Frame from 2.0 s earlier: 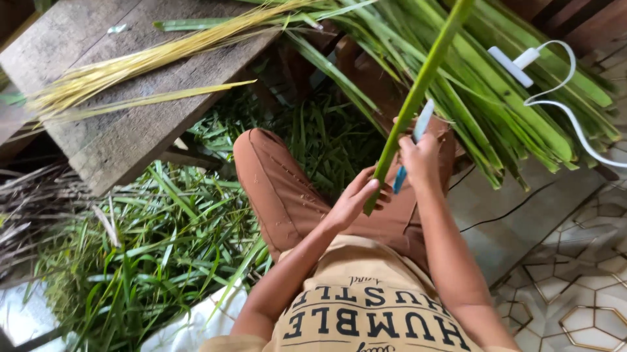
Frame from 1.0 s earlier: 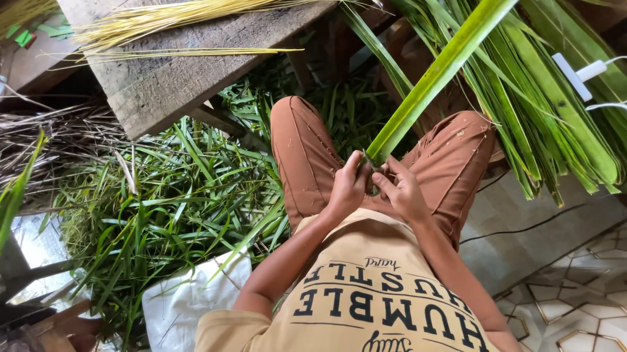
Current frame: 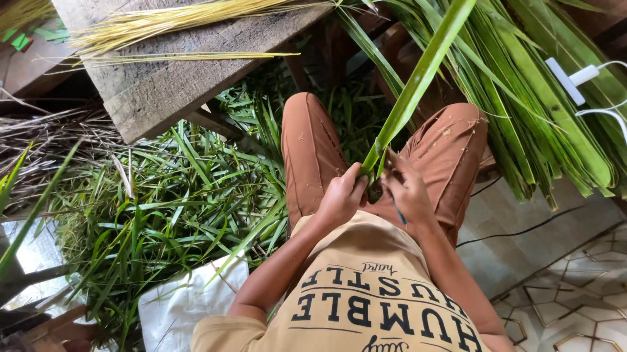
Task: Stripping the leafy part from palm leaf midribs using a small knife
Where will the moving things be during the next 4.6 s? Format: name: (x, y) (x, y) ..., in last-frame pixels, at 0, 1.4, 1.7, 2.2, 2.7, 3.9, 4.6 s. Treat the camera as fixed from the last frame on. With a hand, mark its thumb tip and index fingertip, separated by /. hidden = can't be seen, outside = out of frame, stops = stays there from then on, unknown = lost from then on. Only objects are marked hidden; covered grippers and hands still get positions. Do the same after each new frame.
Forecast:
small knife with blue handle: (394, 196) (389, 178) (405, 160) (397, 173) (388, 176) (387, 173) (371, 184)
green palm leaf with midrib: (419, 83) (406, 98) (412, 113) (397, 129) (378, 149) (353, 141) (376, 152)
left hand: (366, 181)/(365, 184) (383, 189)/(371, 143) (346, 194)/(353, 174) (351, 189)/(362, 164) (353, 188)/(359, 169) (337, 156)/(340, 138) (364, 163)/(364, 171)
right hand: (385, 173)/(381, 149) (384, 153)/(391, 128) (406, 142)/(412, 119) (398, 149)/(399, 136) (387, 157)/(389, 139) (383, 157)/(386, 148) (364, 178)/(362, 166)

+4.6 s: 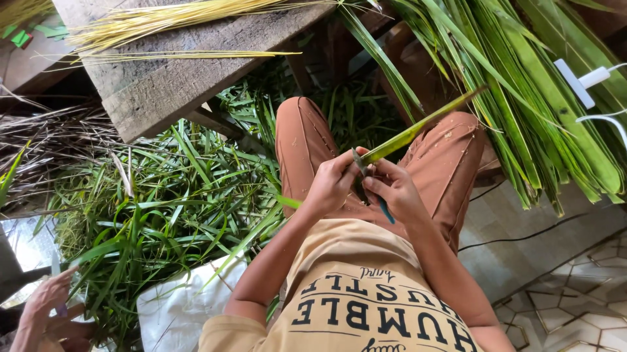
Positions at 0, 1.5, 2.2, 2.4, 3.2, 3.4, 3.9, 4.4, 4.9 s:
small knife with blue handle: (372, 186) (428, 140) (396, 172) (416, 159) (392, 184) (410, 166) (373, 192) (399, 182) (373, 191)
green palm leaf with midrib: (377, 154) (333, 160) (359, 166) (354, 172) (356, 174) (349, 177) (349, 157) (377, 150) (391, 146)
left hand: (366, 165)/(365, 173) (325, 173)/(330, 167) (349, 182)/(358, 165) (340, 190)/(347, 175) (348, 183)/(347, 199) (333, 191)/(332, 207) (343, 172)/(341, 167) (344, 179)/(347, 179) (358, 170)/(359, 180)
right hand: (365, 180)/(364, 167) (431, 123)/(436, 92) (392, 156)/(391, 131) (415, 138)/(416, 113) (387, 167)/(385, 142) (407, 148)/(408, 122) (366, 178)/(368, 147) (397, 160)/(395, 130) (365, 182)/(364, 174)

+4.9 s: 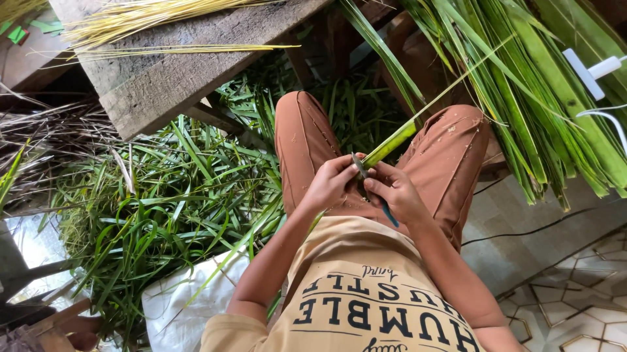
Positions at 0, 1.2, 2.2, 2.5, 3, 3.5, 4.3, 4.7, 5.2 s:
small knife with blue handle: (374, 189) (386, 174) (385, 187) (418, 163) (386, 180) (403, 171) (381, 190) (390, 175) (406, 156)
green palm leaf with midrib: (392, 143) (380, 132) (382, 133) (381, 145) (381, 139) (401, 133) (390, 132) (395, 126) (390, 119)
left hand: (358, 167)/(360, 177) (347, 174)/(352, 163) (349, 172)/(353, 184) (338, 180)/(342, 188) (350, 176)/(352, 163) (351, 175)/(354, 171) (356, 165)/(360, 173) (353, 177)/(361, 172) (343, 174)/(349, 166)
right hand: (366, 179)/(365, 171) (378, 162)/(380, 132) (377, 170)/(371, 145) (416, 139)/(413, 113) (383, 157)/(383, 134) (403, 150)/(402, 122) (372, 179)/(368, 159) (380, 165)/(378, 142) (397, 138)/(401, 109)

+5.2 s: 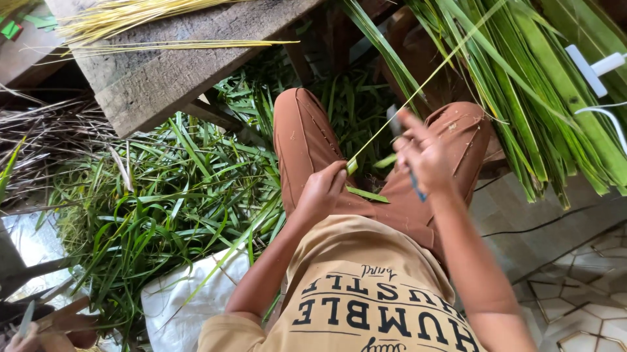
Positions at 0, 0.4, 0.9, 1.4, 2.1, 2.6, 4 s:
small knife with blue handle: (408, 156) (386, 182) (404, 170) (421, 161) (412, 168) (380, 187) (420, 145)
green palm leaf with midrib: (392, 119) (402, 117) (398, 109) (407, 126) (417, 116) (427, 111) (420, 95)
left hand: (344, 174)/(350, 167) (356, 175)/(361, 156) (345, 174)/(348, 186) (343, 182)/(342, 198) (347, 180)/(351, 179) (361, 168)/(363, 173) (340, 182)/(347, 179)
right hand: (399, 138)/(403, 109) (377, 169)/(373, 145) (400, 149)/(395, 123) (421, 137)/(419, 111) (411, 148)/(409, 119) (370, 177)/(367, 165) (413, 128)/(415, 105)

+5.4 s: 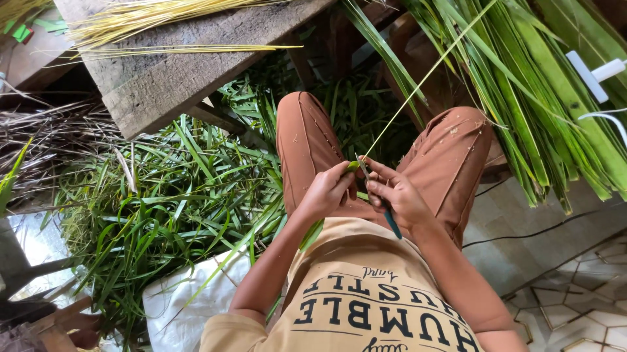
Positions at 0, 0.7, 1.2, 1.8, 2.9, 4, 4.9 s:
small knife with blue handle: (378, 197) (419, 173) (405, 179) (379, 195) (385, 194) (387, 185) (404, 177)
green palm leaf with midrib: (411, 96) (412, 99) (433, 108) (425, 100) (419, 90) (430, 95) (437, 100)
left hand: (351, 177)/(358, 180) (337, 186)/(346, 184) (348, 185)/(353, 181) (361, 172)/(364, 174) (356, 179)/(365, 178) (346, 179)/(358, 157) (343, 182)/(353, 161)
right hand: (369, 184)/(364, 157) (415, 148)/(414, 119) (403, 160)/(399, 131) (370, 183)/(370, 176) (374, 181)/(372, 158) (379, 168)/(376, 145) (403, 154)/(401, 129)

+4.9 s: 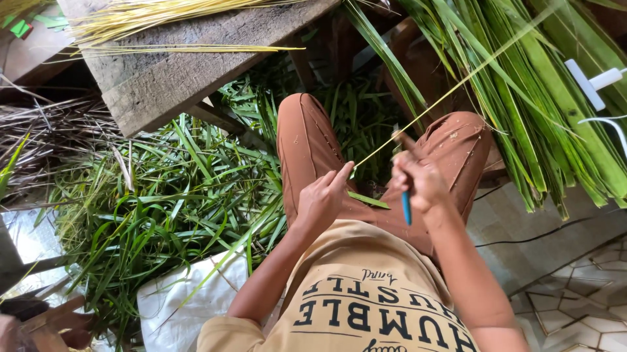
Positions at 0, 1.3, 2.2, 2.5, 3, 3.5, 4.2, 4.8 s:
small knife with blue handle: (403, 178) (382, 198) (387, 195) (423, 165) (381, 197) (407, 183) (393, 184) (414, 157)
green palm leaf with midrib: (436, 103) (443, 102) (433, 92) (448, 96) (317, 139) (342, 146) (393, 151) (385, 165)
left hand: (342, 182)/(352, 162) (345, 183)/(357, 163) (349, 182)/(359, 169) (341, 186)/(352, 178) (349, 141)/(346, 134) (368, 181)/(363, 192) (372, 167)/(381, 159) (364, 189)/(373, 179)
right hand: (401, 156)/(400, 131) (373, 182)/(369, 158) (379, 180)/(373, 156) (421, 142)/(419, 115) (377, 185)/(373, 163) (405, 165)/(406, 156) (388, 178)/(397, 145) (410, 142)/(430, 107)

